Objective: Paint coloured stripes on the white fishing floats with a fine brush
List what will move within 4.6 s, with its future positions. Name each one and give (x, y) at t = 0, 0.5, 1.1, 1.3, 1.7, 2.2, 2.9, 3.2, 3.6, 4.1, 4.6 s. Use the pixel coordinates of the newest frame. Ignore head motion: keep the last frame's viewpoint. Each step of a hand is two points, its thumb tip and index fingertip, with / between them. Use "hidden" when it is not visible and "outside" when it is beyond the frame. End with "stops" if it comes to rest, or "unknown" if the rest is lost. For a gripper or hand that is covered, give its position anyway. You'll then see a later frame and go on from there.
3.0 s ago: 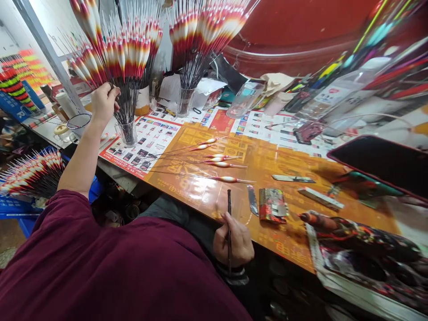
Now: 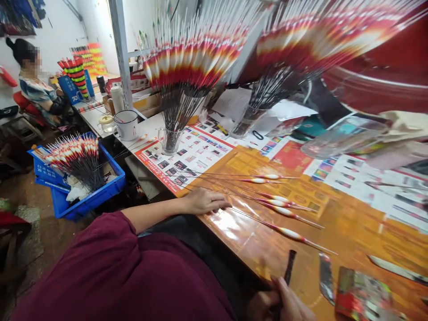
fine black paintbrush: (283, 290) (279, 292) (279, 293) (276, 291) (279, 294) (277, 289) (280, 293) (279, 290) (289, 272) (295, 274) (294, 273)
large bunch of red and white floats: (187, 71) (187, 71) (187, 65) (184, 61) (189, 64) (187, 61) (193, 60) (193, 60) hidden hidden hidden
red and white fishing float: (290, 234) (290, 234) (290, 234) (290, 234) (290, 234) (290, 234) (290, 234) (290, 234) (290, 234) (331, 244) (345, 254)
left hand: (233, 207)/(221, 211) (231, 215)/(222, 215) (177, 121)/(154, 108) (187, 120)/(159, 101) (176, 115)/(166, 100) (174, 119)/(170, 110) (209, 167)/(213, 160) (229, 193)/(228, 191) (236, 179)/(236, 181) (269, 204)/(262, 205) (276, 210)/(264, 209)
right hand: (276, 285)/(282, 280) (273, 282)/(279, 278) (268, 278)/(274, 272) (269, 279)/(277, 273) (269, 280)/(281, 275) (269, 280)/(277, 273) (269, 280)/(278, 273) (266, 279)/(277, 271) (276, 281)/(286, 265) (277, 279)/(284, 262) (280, 279)/(283, 260)

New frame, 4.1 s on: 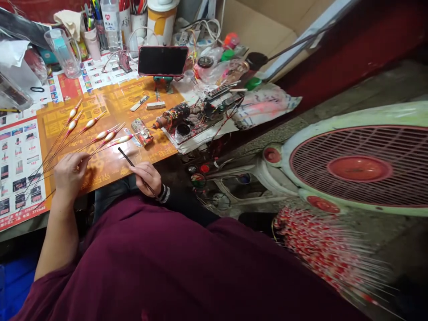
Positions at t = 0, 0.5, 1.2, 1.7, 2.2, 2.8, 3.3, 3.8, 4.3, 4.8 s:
fine black paintbrush: (134, 167) (134, 167) (134, 176) stops
red and white fishing float: (124, 139) (129, 137) (135, 140) (135, 141) (136, 141) (135, 140) (115, 139) (126, 137) (130, 139) (135, 140)
red and white fishing float: (110, 136) (110, 136) (110, 136) (110, 136) (110, 136) (110, 136) (109, 132) (114, 129) (124, 129) (131, 130)
left hand: (89, 157)/(91, 160) (94, 155)/(96, 159) (105, 155)/(108, 158) (107, 155)/(108, 158) (107, 156)/(109, 158) (106, 154)/(108, 157) (90, 158)/(88, 159) (95, 153)/(94, 155) (103, 151)/(102, 154) (106, 155)/(107, 156)

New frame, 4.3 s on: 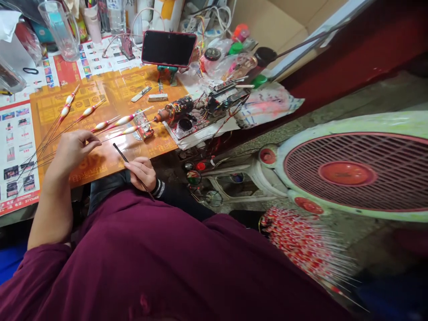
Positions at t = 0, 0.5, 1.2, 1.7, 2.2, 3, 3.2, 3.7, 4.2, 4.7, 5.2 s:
red and white fishing float: (129, 130) (133, 133) (133, 134) (132, 133) (101, 128) (126, 130) (129, 130) stops
red and white fishing float: (123, 120) (128, 123) (129, 125) (130, 122) (99, 121) (123, 124) (125, 124) (129, 125) (130, 125) (130, 125) (129, 122)
red and white fishing float: (101, 126) (101, 126) (101, 126) (101, 126) (98, 127) (121, 126) (124, 126) (127, 126) (128, 126) (128, 127) (127, 122)
left hand: (100, 142)/(99, 145) (103, 145)/(104, 147) (104, 146)/(105, 148) (103, 145)/(104, 147) (80, 140)/(78, 143) (98, 144)/(96, 147) (100, 143)/(98, 147) (105, 146)/(103, 147) (105, 147)/(103, 148) (104, 147)/(102, 148) (100, 144)/(100, 146)

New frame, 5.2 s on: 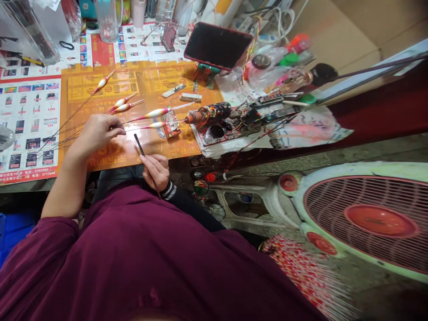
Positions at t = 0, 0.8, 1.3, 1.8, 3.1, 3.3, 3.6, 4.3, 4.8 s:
red and white fishing float: (158, 125) (123, 107) (139, 101) (150, 117) (159, 125) (159, 125) (159, 125) (137, 96) (125, 107)
red and white fishing float: (156, 113) (119, 102) (132, 91) (144, 107) (158, 116) (158, 117) (158, 117) (139, 92) (117, 98)
red and white fishing float: (154, 113) (115, 92) (128, 88) (141, 104) (156, 112) (156, 113) (156, 113) (135, 92) (115, 94)
red and white fishing float: (123, 108) (114, 94) (124, 105) (124, 105) (124, 105) (124, 105) (124, 105) (124, 105) (114, 92)
red and white fishing float: (120, 103) (113, 90) (130, 84) (150, 100) (158, 109) (158, 109) (157, 109) (134, 90) (115, 91)
left hand: (122, 131)/(122, 133) (93, 118)/(91, 119) (104, 119)/(102, 122) (114, 128)/(110, 131) (126, 133)/(124, 135) (126, 134)/(125, 136) (126, 134)/(126, 135) (104, 115)/(106, 120) (93, 119)/(91, 121)

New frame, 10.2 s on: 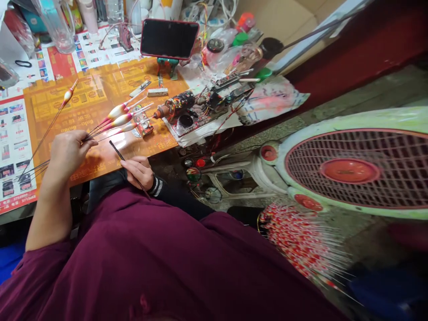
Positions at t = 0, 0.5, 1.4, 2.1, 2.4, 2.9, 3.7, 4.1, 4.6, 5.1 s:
red and white fishing float: (127, 128) (130, 129) (131, 129) (132, 129) (89, 96) (67, 101) (125, 128) (130, 131) stops
red and white fishing float: (122, 119) (124, 121) (124, 121) (128, 121) (87, 93) (64, 87) (114, 117) (125, 120) stops
red and white fishing float: (120, 118) (122, 119) (122, 119) (125, 118) (84, 91) (62, 85) (112, 115) (123, 118) stops
red and white fishing float: (117, 111) (120, 114) (120, 113) (123, 114) (81, 89) (60, 84) (109, 112) (121, 116) stops
red and white fishing float: (116, 112) (118, 115) (119, 114) (122, 114) (80, 90) (59, 85) (108, 113) (120, 117) stops
red and white fishing float: (68, 95) (68, 95) (68, 95) (68, 95) (68, 95) (60, 88) (107, 115) (121, 118) stops
left hand: (95, 142)/(92, 147) (97, 145)/(97, 148) (97, 145)/(98, 148) (97, 143)/(97, 145) (63, 122)/(64, 131) (60, 109)/(48, 121) (94, 144)/(89, 146) (100, 146)/(99, 148) stops

